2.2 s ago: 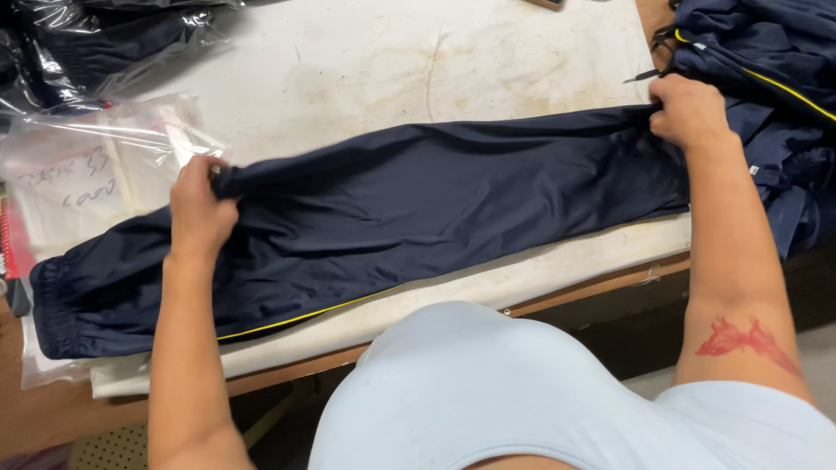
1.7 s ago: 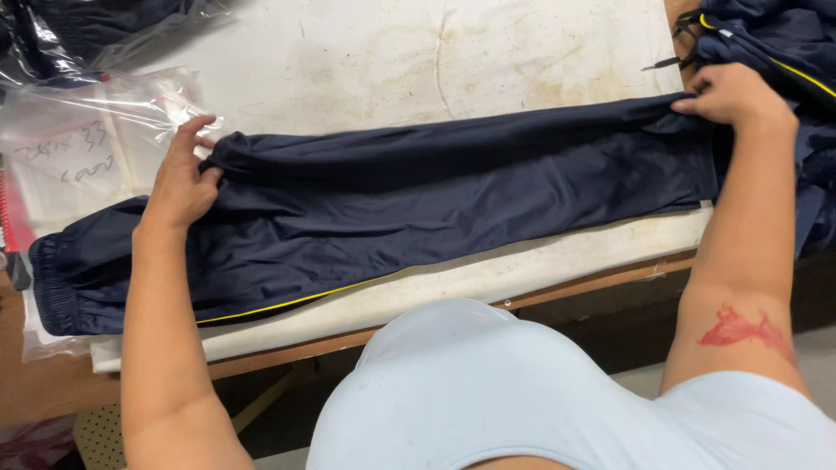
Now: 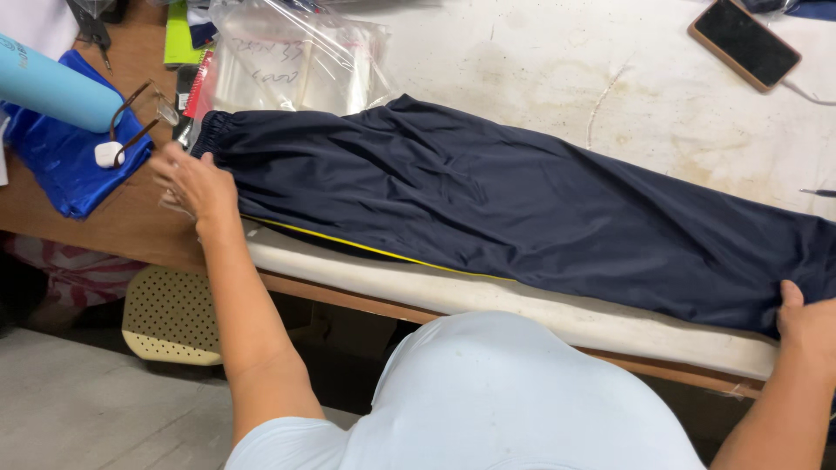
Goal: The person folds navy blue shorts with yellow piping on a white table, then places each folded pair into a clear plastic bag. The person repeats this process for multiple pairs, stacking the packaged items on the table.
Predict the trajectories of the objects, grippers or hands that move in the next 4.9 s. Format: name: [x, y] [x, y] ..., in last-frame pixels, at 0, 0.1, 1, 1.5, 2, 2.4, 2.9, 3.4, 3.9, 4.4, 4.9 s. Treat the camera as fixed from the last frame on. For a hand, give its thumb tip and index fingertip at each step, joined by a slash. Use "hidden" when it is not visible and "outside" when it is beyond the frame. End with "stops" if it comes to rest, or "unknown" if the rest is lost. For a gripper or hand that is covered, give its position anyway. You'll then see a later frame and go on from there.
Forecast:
navy pants with yellow piping: [503, 206] [511, 214] [514, 240] [467, 212] [454, 210] [448, 206] [462, 207] [438, 211] [432, 206] [433, 203] [428, 195]
left hand: [208, 161]/[179, 154] [227, 146]/[215, 118] [344, 191]/[350, 153] [385, 175]/[399, 171] [403, 159]/[385, 149] [624, 261]/[637, 216] [651, 283]/[696, 242] [632, 320]/[638, 310] [624, 231]/[639, 224] [617, 225]/[635, 211] [633, 268]/[630, 227]

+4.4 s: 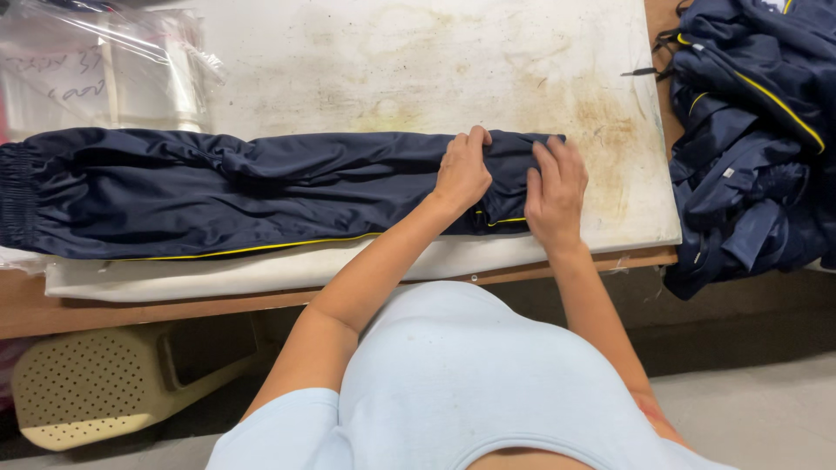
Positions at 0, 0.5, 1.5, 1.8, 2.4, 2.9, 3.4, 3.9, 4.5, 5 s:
navy pants with yellow piping: [294, 189] [294, 184] [179, 217] [199, 213] [412, 197] [418, 200] [419, 193] [411, 193] [402, 194] [414, 182]
left hand: [476, 160]/[486, 142] [501, 195]/[486, 158] [28, 209]/[26, 193] [58, 196]/[41, 197] [328, 177]/[324, 152] [279, 158]/[283, 141] [313, 187]/[304, 149] [288, 164]/[284, 141] [307, 247]/[299, 237] [325, 211]/[328, 197]
right hand: [525, 178]/[528, 152] [552, 168]/[562, 171] [337, 166]/[349, 172] [304, 186]/[324, 167] [448, 145]/[455, 121] [346, 173]/[346, 152] [351, 153]/[353, 149] [493, 155]/[509, 125] [337, 149]/[345, 142] [324, 169]/[317, 143]

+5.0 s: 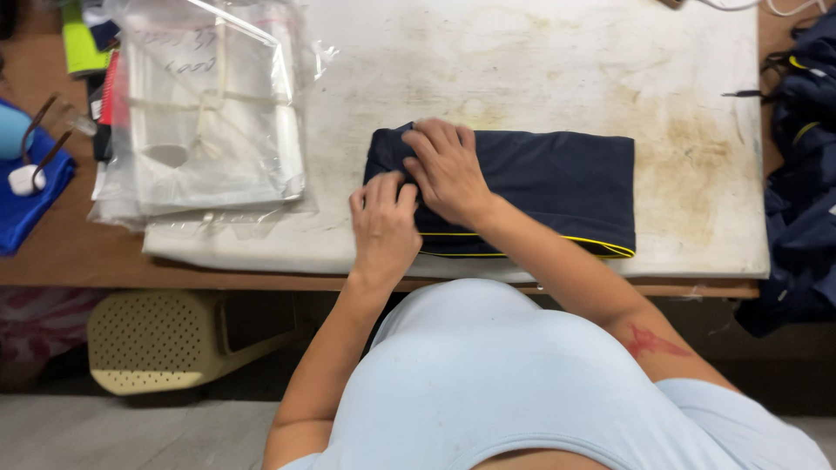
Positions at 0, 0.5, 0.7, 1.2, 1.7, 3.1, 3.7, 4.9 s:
navy pants with yellow piping: [503, 189] [492, 194] [492, 194] [496, 186] [501, 192] [517, 197] [511, 201] [450, 204]
left hand: [408, 209]/[413, 194] [429, 202]/[426, 151] [378, 201]/[356, 191] [383, 189]/[368, 178] [375, 163]/[373, 134] [444, 179]/[426, 157] [441, 186]/[440, 149] [418, 245]/[394, 244]
right hand: [413, 166]/[411, 140] [612, 207]/[648, 185] [580, 214]/[600, 196] [616, 147]/[644, 147] [622, 146]/[641, 134] [600, 160]/[605, 144] [612, 161]/[625, 142] [413, 153]/[421, 102]

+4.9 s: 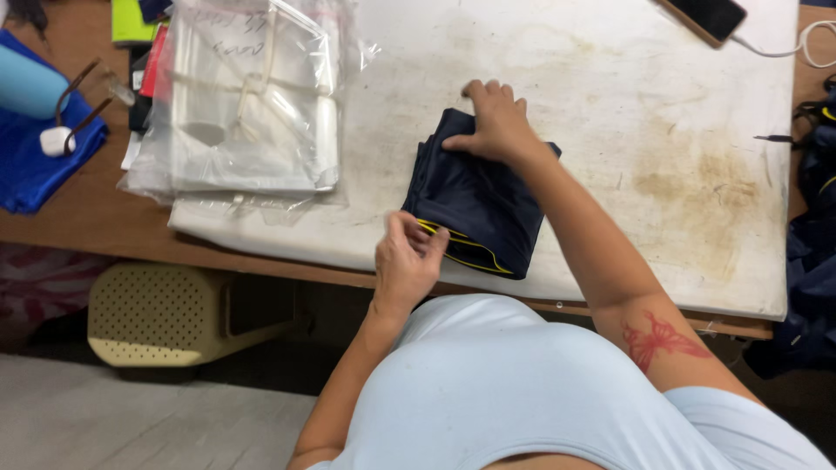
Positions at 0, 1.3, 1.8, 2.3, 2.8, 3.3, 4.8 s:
navy pants with yellow piping: [479, 198] [507, 196] [508, 188] [503, 148] [523, 194] [537, 193] [489, 192]
left hand: [443, 233]/[418, 230] [468, 259]/[487, 252] [474, 250]/[503, 225] [432, 70]/[430, 43] [417, 166]/[400, 144] [447, 157]/[427, 105] [377, 128]/[393, 124]
right hand: [450, 143]/[467, 94] [560, 259]/[558, 247] [534, 201]/[564, 171] [565, 192]/[606, 165] [665, 165]/[681, 156] [613, 218]/[638, 183] [798, 186]/[798, 177]

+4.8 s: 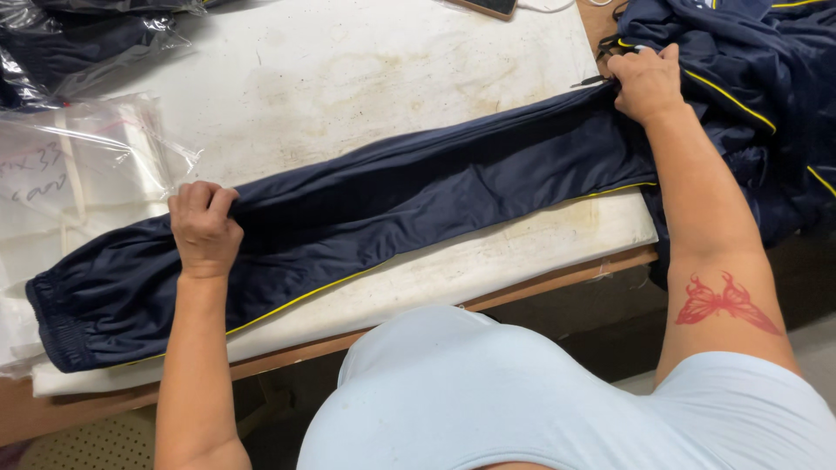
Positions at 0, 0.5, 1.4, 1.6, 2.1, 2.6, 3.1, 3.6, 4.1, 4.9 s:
navy pants with yellow piping: [366, 215] [368, 211] [347, 205] [341, 213] [334, 215] [333, 202] [344, 190] [319, 187] [328, 183] [336, 210]
left hand: [222, 209]/[234, 199] [120, 277]/[15, 283] [221, 202]/[219, 184] [194, 197]/[199, 185] [196, 192]/[208, 174] [166, 143]/[166, 132] [336, 243]/[335, 239] [167, 250]/[124, 236] [52, 292]/[31, 289] [190, 173]/[197, 158]
right hand: [624, 90]/[619, 83] [632, 103]/[653, 83] [598, 145]/[598, 121] [606, 125]/[601, 87] [599, 114]/[602, 98] [594, 98]/[605, 88] [621, 164]/[638, 173] [584, 175]/[616, 174] [604, 163]/[632, 162] [597, 116]/[595, 105]

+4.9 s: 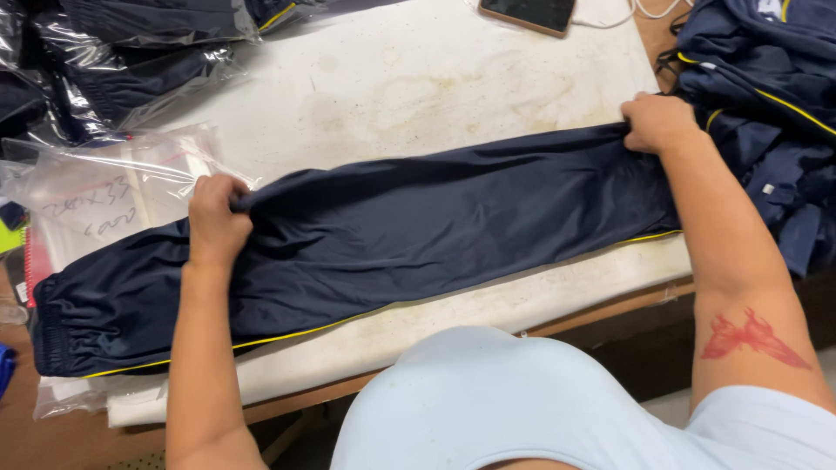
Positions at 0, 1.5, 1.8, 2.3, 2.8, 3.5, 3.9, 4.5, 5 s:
navy pants with yellow piping: [372, 235] [403, 240] [383, 233] [387, 229] [353, 244] [343, 252] [319, 266] [272, 312] [236, 308]
left hand: [236, 206]/[243, 192] [116, 299]/[108, 265] [150, 254]/[125, 231] [613, 206]/[612, 158] [563, 221]/[568, 194] [564, 216]/[544, 165] [576, 191]/[532, 173] [338, 241]/[336, 206] [97, 331]/[91, 322]
right hand: [637, 131]/[634, 120] [643, 143]/[656, 148] [665, 139]/[720, 128] [661, 151]/[694, 147] [569, 174]/[583, 170] [581, 180]/[602, 156] [559, 179]/[565, 174] [432, 163]/[421, 172] [329, 255]/[343, 209]

